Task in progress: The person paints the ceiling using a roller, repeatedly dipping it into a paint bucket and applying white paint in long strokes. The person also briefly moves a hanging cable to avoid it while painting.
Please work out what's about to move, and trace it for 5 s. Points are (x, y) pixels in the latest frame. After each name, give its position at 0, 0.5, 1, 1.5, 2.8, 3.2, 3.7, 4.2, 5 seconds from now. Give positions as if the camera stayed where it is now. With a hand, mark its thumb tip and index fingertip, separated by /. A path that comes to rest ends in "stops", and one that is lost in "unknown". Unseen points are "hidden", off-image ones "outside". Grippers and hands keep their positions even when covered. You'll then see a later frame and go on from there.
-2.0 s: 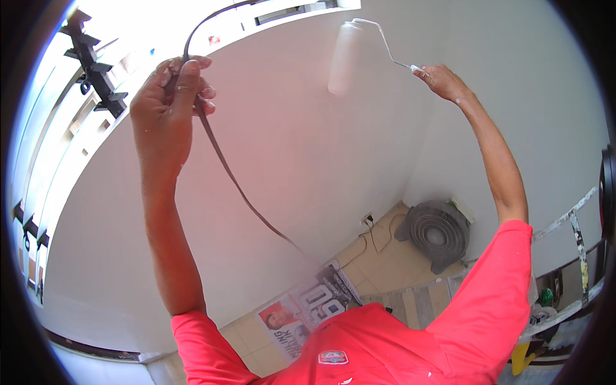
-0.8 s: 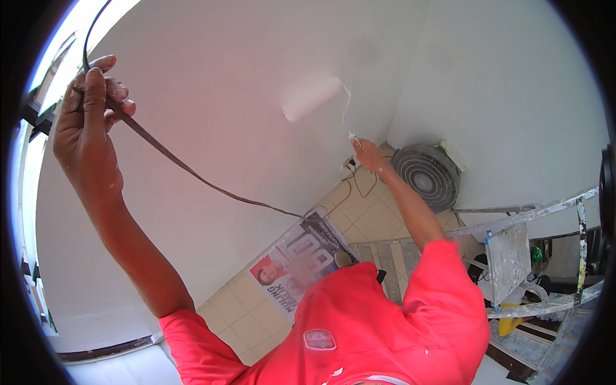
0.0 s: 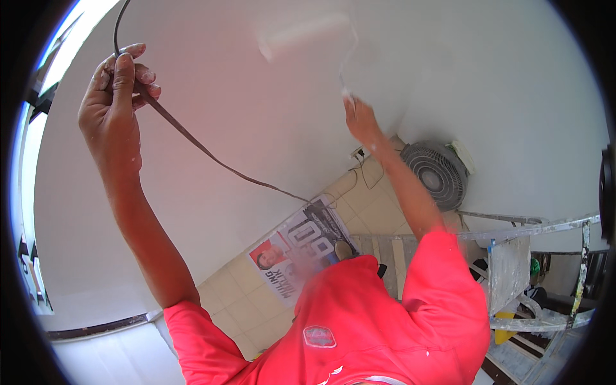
white paint roller: (306, 36) (300, 74) (303, 118) (285, 10) (281, 87) (311, 147) (298, 106) (310, 136) (423, 119)
dark electrical cable: (188, 136) (186, 137) (196, 153) (178, 155) (192, 165) (206, 157) (207, 149) (217, 139) (291, 107)
left hand: (124, 62)/(139, 53) (128, 59)/(144, 52) (145, 76)/(162, 70) (117, 65)/(137, 55) (116, 83)/(129, 64) (127, 97)/(141, 73) (134, 88)/(151, 68) (159, 88)/(174, 78) (283, 114)/(272, 100)
right hand: (344, 103)/(343, 104) (341, 131)/(342, 130) (342, 163)/(341, 164) (326, 88)/(330, 100) (328, 145)/(334, 148) (342, 179)/(347, 186) (341, 154)/(344, 158) (341, 175)/(345, 180) (410, 207)/(404, 211)

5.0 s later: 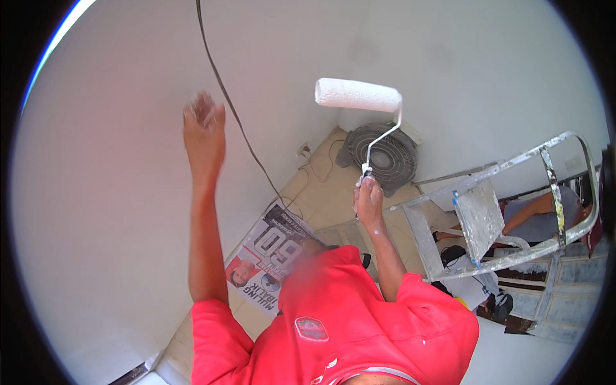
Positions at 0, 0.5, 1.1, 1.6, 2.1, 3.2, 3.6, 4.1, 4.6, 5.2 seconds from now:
white paint roller: (358, 95) (183, 212) (179, 362) outside outside outside outside outside outside hidden
left hand: (223, 109)/(211, 99) (292, 244)/(275, 228) (225, 318)/(222, 316) (199, 383)/(197, 380) outside outside outside outside outside outside
right hand: (362, 180)/(358, 187) (293, 245)/(274, 235) (206, 279)/(210, 282) (180, 331)/(185, 329) (167, 364)/(170, 357) outside outside outside unknown

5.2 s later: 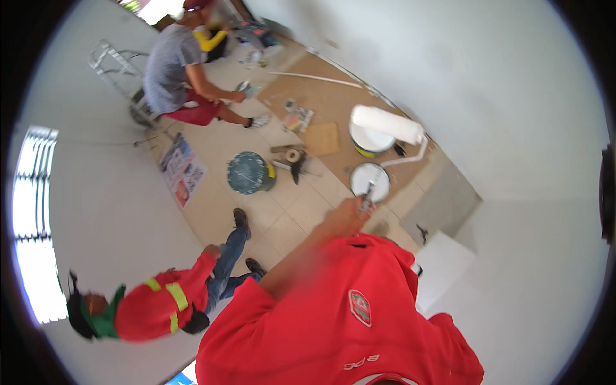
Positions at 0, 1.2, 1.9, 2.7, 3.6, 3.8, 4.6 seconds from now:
white paint roller: (388, 124) (358, 162) (353, 198) (333, 240) (325, 244) (332, 238) (342, 230)
left hand: (369, 210)/(369, 210) (354, 237)/(352, 237) (340, 267)/(341, 262) (320, 291)/(322, 287) (317, 290)/(318, 286) (322, 289)/(323, 284) (331, 282)/(330, 277)
right hand: (410, 272)/(412, 282) (445, 245)/(448, 247) (425, 241)/(421, 239) (422, 269)/(439, 265) (421, 276)/(419, 276) (449, 288)/(447, 285) (376, 282)/(365, 272)

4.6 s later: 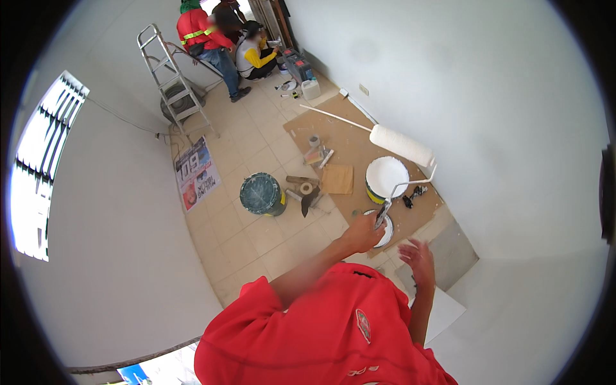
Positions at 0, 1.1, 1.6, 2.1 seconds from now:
white paint roller: (402, 146) (435, 163) (408, 211) (386, 212)
left hand: (382, 226)/(379, 224) (331, 229)/(325, 224) (345, 254)/(334, 245) (361, 242)/(347, 238)
right hand: (426, 241)/(409, 239) (429, 214)/(429, 224) (404, 249)/(402, 258) (387, 228)/(386, 233)

